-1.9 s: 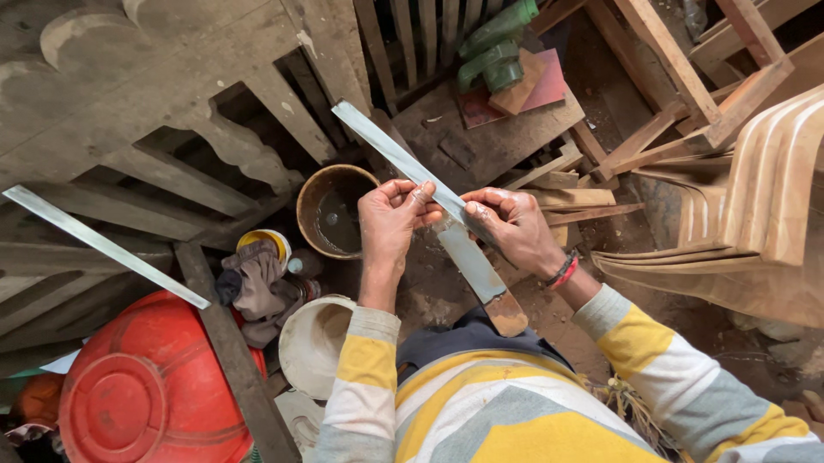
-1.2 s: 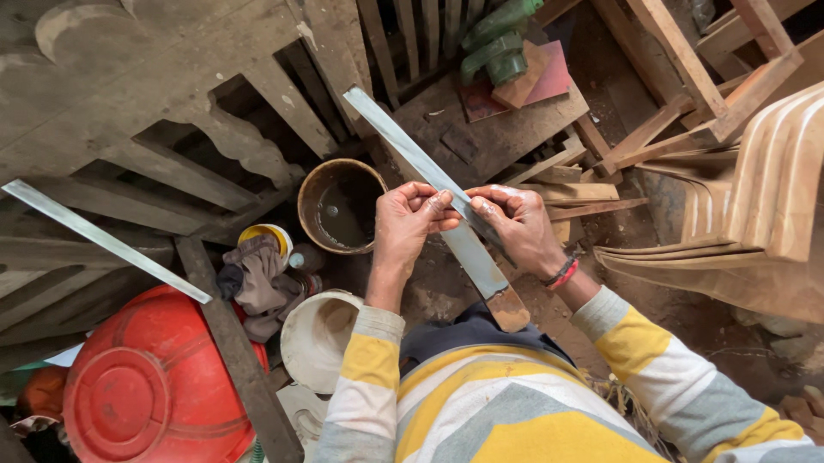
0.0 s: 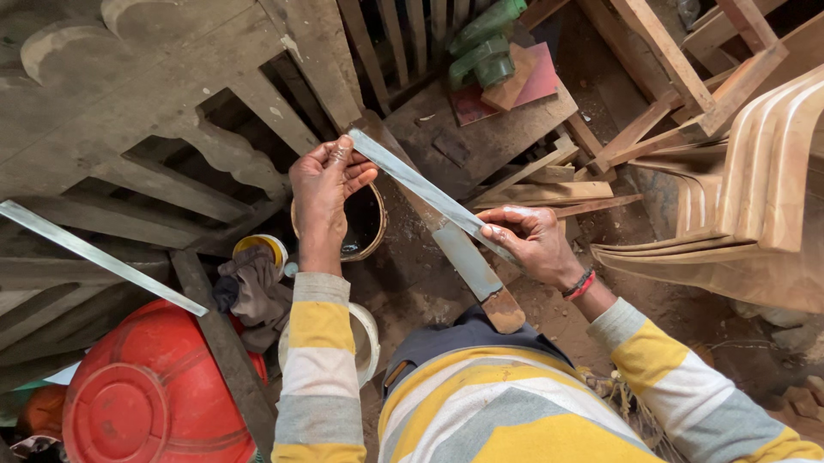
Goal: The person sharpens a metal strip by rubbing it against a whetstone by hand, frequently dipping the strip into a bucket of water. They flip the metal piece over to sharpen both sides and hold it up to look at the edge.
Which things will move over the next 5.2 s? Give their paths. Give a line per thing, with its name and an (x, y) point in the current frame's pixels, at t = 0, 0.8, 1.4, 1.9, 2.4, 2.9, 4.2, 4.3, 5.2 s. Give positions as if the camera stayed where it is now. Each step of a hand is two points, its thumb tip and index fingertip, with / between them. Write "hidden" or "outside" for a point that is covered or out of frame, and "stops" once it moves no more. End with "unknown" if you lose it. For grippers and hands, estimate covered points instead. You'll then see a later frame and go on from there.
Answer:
long flat metal strip: (436, 199) (449, 179) (452, 160) (454, 151) (452, 144) (485, 208) (479, 259) stops
left hand: (346, 135)/(357, 144) (415, 147)/(419, 155) (474, 193)/(470, 195) (497, 224)/(482, 198) (490, 244)/(477, 192) (320, 208)/(318, 210) (431, 228)/(437, 216) (433, 229)/(436, 218) (435, 224)/(443, 225)
right hand: (487, 232)/(478, 220) (495, 216)/(486, 207) (507, 185)/(481, 192) (517, 168)/(477, 182) (493, 171)/(472, 179) (507, 249)/(511, 253) (509, 286)/(496, 257) (507, 288)/(488, 257) (523, 293)/(499, 264)

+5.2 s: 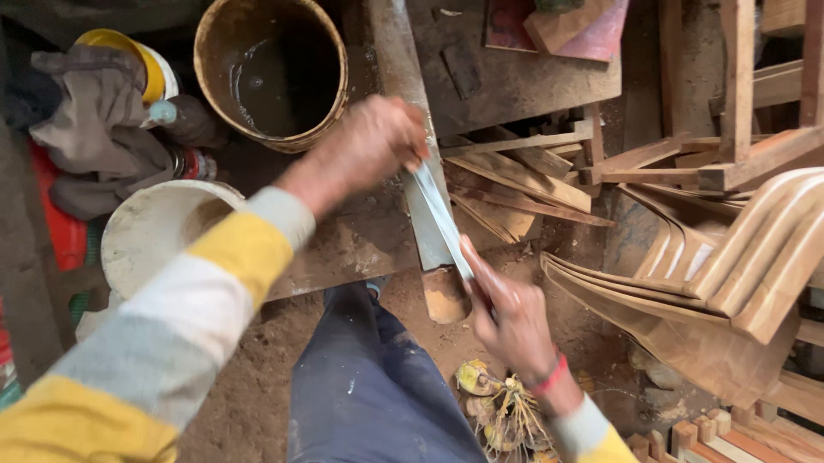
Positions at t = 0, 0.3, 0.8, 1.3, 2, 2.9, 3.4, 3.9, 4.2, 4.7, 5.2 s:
long flat metal strip: (449, 231) (463, 273) (467, 316) (430, 209) (453, 274) (452, 225) (458, 286) (456, 309) (422, 161) (466, 275) (445, 326)
left hand: (414, 154)/(423, 161) (425, 194)/(435, 203) (425, 255)/(434, 249) (400, 130)/(406, 130) (425, 218)/(435, 221) (409, 146)/(425, 145) (414, 235)/(438, 231) (421, 228)/(431, 230) (396, 97)/(408, 93) (426, 214)/(448, 217) (407, 252)/(425, 253)
right hand: (476, 291)/(467, 245) (497, 332)/(486, 288) (482, 331)/(469, 281) (461, 270)/(449, 230) (488, 346)/(471, 296) (468, 273)/(461, 229) (483, 327)/(472, 287) (481, 349)/(477, 316) (451, 226)/(443, 184) (483, 314)/(473, 269) (467, 357)/(461, 321)

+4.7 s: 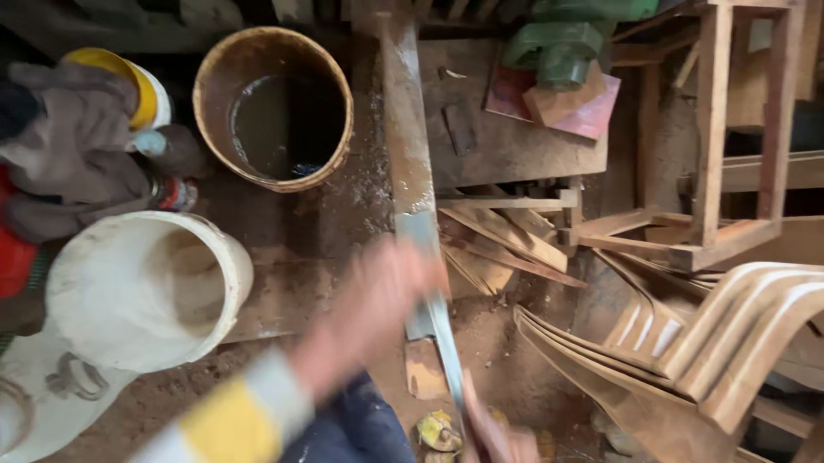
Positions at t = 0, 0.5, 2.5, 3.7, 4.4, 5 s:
long flat metal strip: (445, 345) (418, 397) outside (433, 369) outside (427, 348)
left hand: (411, 275)/(433, 279) (387, 312)/(405, 315) (424, 413)/(431, 409) (424, 293)/(431, 292) (410, 374)/(408, 379) (405, 271)/(426, 267)
right hand: (458, 387)/(454, 340) (437, 430)/(435, 392) outside (424, 440)/(437, 383) outside (421, 426)/(428, 370)

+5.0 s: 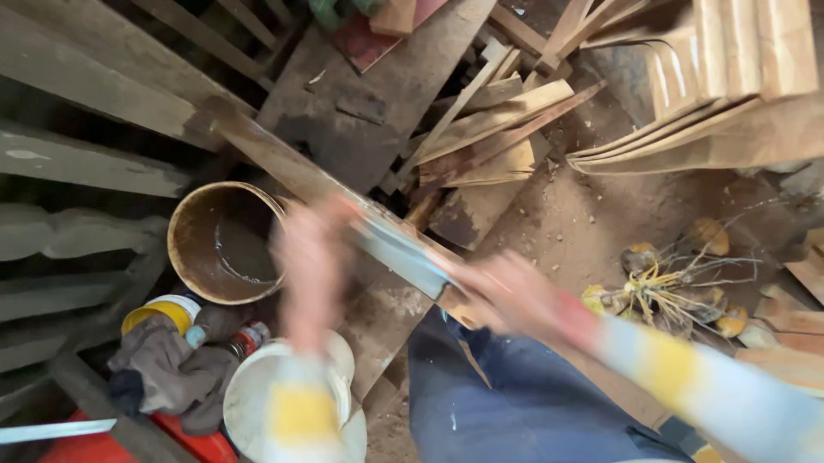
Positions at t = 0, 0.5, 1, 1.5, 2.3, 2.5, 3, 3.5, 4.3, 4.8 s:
long flat metal strip: (418, 252) (370, 213) (407, 225) (522, 319) (412, 237) (374, 216) (397, 226) (517, 311) (424, 237) (524, 319)
left hand: (341, 229)/(352, 213) (307, 181)/(312, 167) (329, 210)/(342, 190) (422, 282)/(438, 269) (336, 218)/(354, 199) (309, 187)/(319, 172) (323, 202)/(337, 185) (424, 279)/(436, 268) (349, 222)/(360, 202) (439, 290)/(449, 276)
right hand: (482, 296)/(443, 262) (414, 242)/(379, 214) (470, 271)/(431, 236) (577, 353)/(532, 313) (482, 283)/(442, 246) (423, 250)/(387, 217) (458, 266)/(418, 234) (569, 352)/(529, 309) (490, 278)/(452, 247) (587, 356)/(545, 315)

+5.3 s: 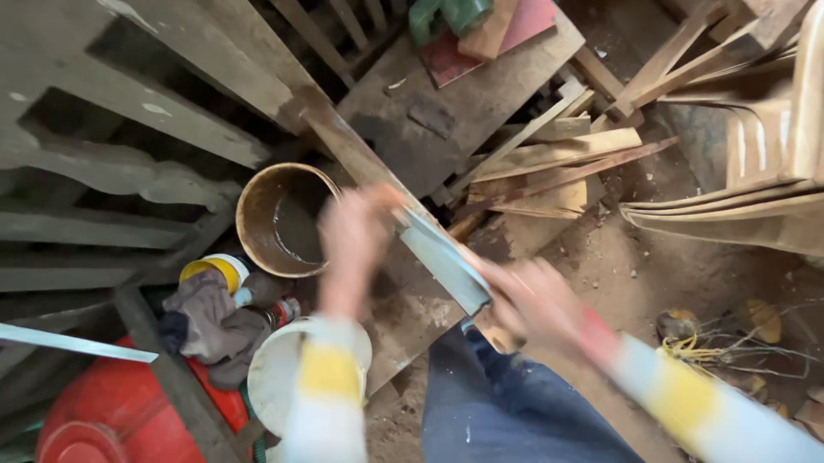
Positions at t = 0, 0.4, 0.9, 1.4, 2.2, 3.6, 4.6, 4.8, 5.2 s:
long flat metal strip: (448, 252) (442, 228) (541, 338) (480, 282) (447, 245) (492, 297) (455, 270) (437, 262) (455, 277)
left hand: (387, 218)/(401, 206) (379, 197)/(401, 182) (454, 294)/(474, 279) (409, 239)/(430, 233) (414, 229)/(407, 208) (432, 278)/(427, 261) (385, 265)/(399, 251) (363, 238)/(374, 235) (390, 281)/(400, 268)
right hand: (503, 298)/(475, 261) (501, 279)/(471, 239) (586, 382)/(552, 334) (536, 324)/(505, 279) (463, 270)/(457, 232) (547, 333)/(525, 304) (523, 303)/(509, 294) (484, 288)/(467, 267) (522, 312)/(505, 294)

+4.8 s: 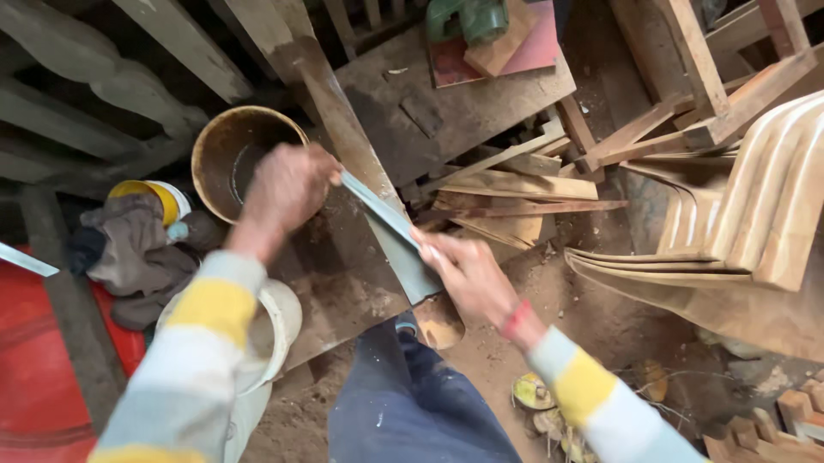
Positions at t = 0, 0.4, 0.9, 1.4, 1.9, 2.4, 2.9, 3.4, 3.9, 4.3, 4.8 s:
long flat metal strip: (398, 224) (411, 245) (462, 338) (436, 293) (390, 222) (394, 222) (446, 313) (463, 353) (409, 246) (402, 253) (471, 340)
left hand: (332, 179)/(343, 180) (346, 230)/(360, 221) (396, 303)/(408, 280) (370, 258)/(384, 252) (324, 177)/(331, 179) (331, 179)/(344, 175) (380, 267)/(397, 257) (386, 304)/(400, 296) (345, 199)/(351, 190) (334, 203)/(343, 199) (411, 308)/(419, 291)
right hand: (436, 261)/(425, 239) (465, 295)/(453, 276) (516, 373)/(498, 348) (493, 338)/(474, 311) (426, 256)/(417, 235) (435, 256)/(428, 238) (496, 355)/(482, 330) (503, 391)/(484, 360) (437, 276)/(428, 256) (433, 284)/(424, 261) (516, 387)/(503, 358)

